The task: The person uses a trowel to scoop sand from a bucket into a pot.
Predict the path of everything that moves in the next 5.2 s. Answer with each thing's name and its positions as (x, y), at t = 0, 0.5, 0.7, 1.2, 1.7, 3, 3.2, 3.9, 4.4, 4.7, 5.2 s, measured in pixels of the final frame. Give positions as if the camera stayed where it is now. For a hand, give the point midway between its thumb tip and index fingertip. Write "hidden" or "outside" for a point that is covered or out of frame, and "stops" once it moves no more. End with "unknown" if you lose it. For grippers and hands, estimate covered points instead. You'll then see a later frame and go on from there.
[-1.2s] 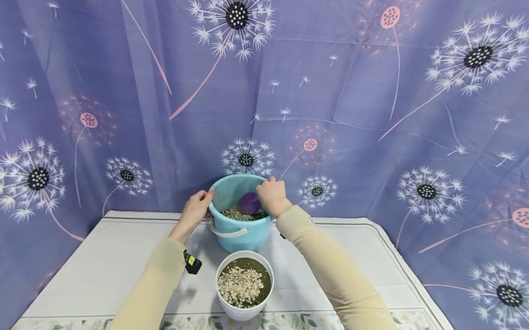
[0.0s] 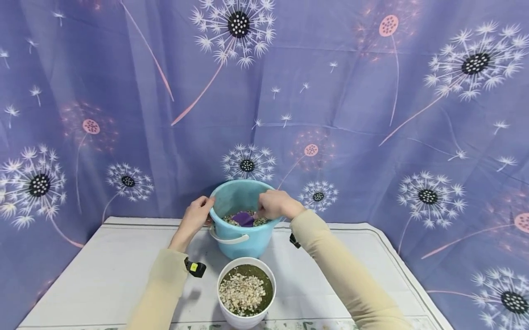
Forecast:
purple trowel with pink handle: (247, 218) (249, 220) (249, 220) (250, 213) (256, 205) (266, 218) (267, 228) (263, 266) (264, 270) (263, 269) (262, 265)
left hand: (217, 203) (216, 203) (216, 203) (217, 202) (216, 201) (214, 234) (220, 249) (233, 277) (236, 281) stops
right hand: (263, 219) (264, 220) (265, 219) (269, 210) (275, 206) (291, 219) (292, 228) (286, 268) stops

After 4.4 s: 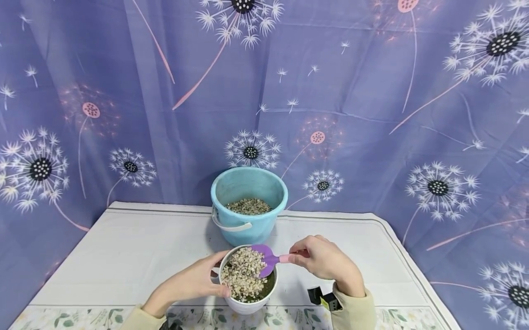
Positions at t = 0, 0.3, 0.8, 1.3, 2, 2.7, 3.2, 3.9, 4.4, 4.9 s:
purple trowel with pink handle: (267, 260) (266, 259) (265, 255) (267, 251) (269, 243) (270, 236) (274, 212) (268, 187) (263, 189) (261, 189)
left hand: (238, 270) (238, 270) (237, 271) (237, 271) (237, 270) (236, 272) (231, 258) (213, 200) (218, 189) (220, 189)
right hand: (289, 262) (288, 260) (287, 258) (291, 255) (297, 247) (295, 244) (299, 225) (289, 195) (282, 193) (275, 187)

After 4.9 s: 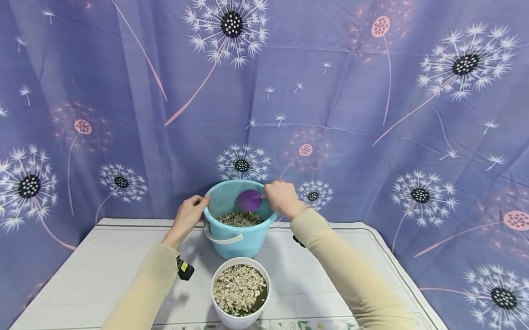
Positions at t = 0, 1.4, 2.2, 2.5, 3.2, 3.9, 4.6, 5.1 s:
purple trowel with pink handle: (252, 200) (243, 219) (247, 216) (248, 211) (256, 205) (265, 216) (263, 262) (261, 274)
left hand: (212, 201) (212, 201) (212, 200) (212, 200) (209, 199) (203, 227) (224, 268) (230, 284)
right hand: (266, 197) (261, 219) (265, 215) (268, 210) (275, 207) (288, 218) (287, 262) (282, 275)

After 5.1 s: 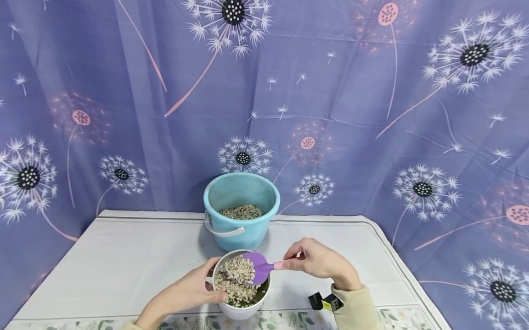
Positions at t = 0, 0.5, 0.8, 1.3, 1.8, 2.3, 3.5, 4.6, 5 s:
purple trowel with pink handle: (262, 268) (263, 271) (262, 273) (262, 273) (261, 272) (262, 266) (256, 254) (257, 239) (257, 220)
left hand: (232, 277) (231, 278) (232, 278) (232, 278) (232, 277) (232, 277) (232, 275) (221, 259) (213, 233)
right hand: (283, 269) (286, 271) (285, 274) (285, 272) (285, 271) (288, 266) (282, 255) (282, 243) (284, 227)

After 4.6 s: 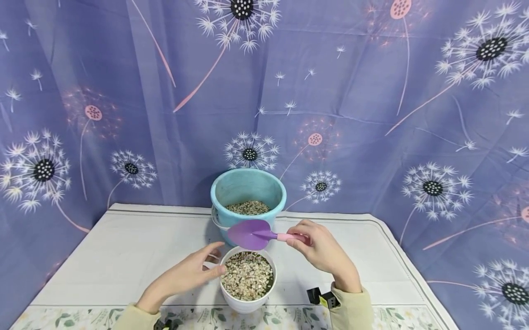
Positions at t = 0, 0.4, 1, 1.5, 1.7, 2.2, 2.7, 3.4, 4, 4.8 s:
purple trowel with pink handle: (263, 235) (264, 217) (265, 199) (262, 191) (260, 191) (257, 190) (255, 190) (260, 201) (260, 206) (252, 208)
left hand: (227, 254) (220, 228) (214, 199) (216, 191) stops
right hand: (288, 239) (291, 223) (291, 203) (285, 192) (283, 191) (277, 189) (269, 187) (272, 191) (274, 204) (269, 206)

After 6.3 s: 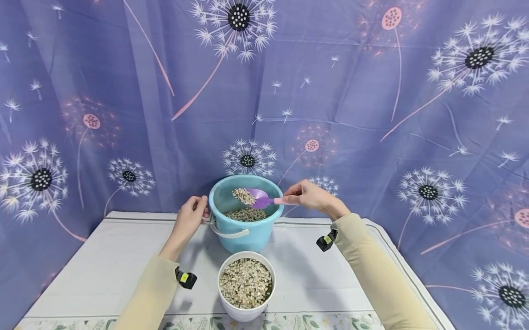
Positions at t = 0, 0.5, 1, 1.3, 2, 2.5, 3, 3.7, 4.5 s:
purple trowel with pink handle: (263, 200) (268, 211) (271, 249) (269, 261) (266, 268) (268, 267) (266, 263) (264, 257) (269, 255)
left hand: (209, 200) (223, 236) (235, 270) (235, 274) stops
right hand: (284, 203) (294, 213) (296, 249) (294, 260) (290, 267) (292, 269) (291, 266) (289, 261) (296, 259)

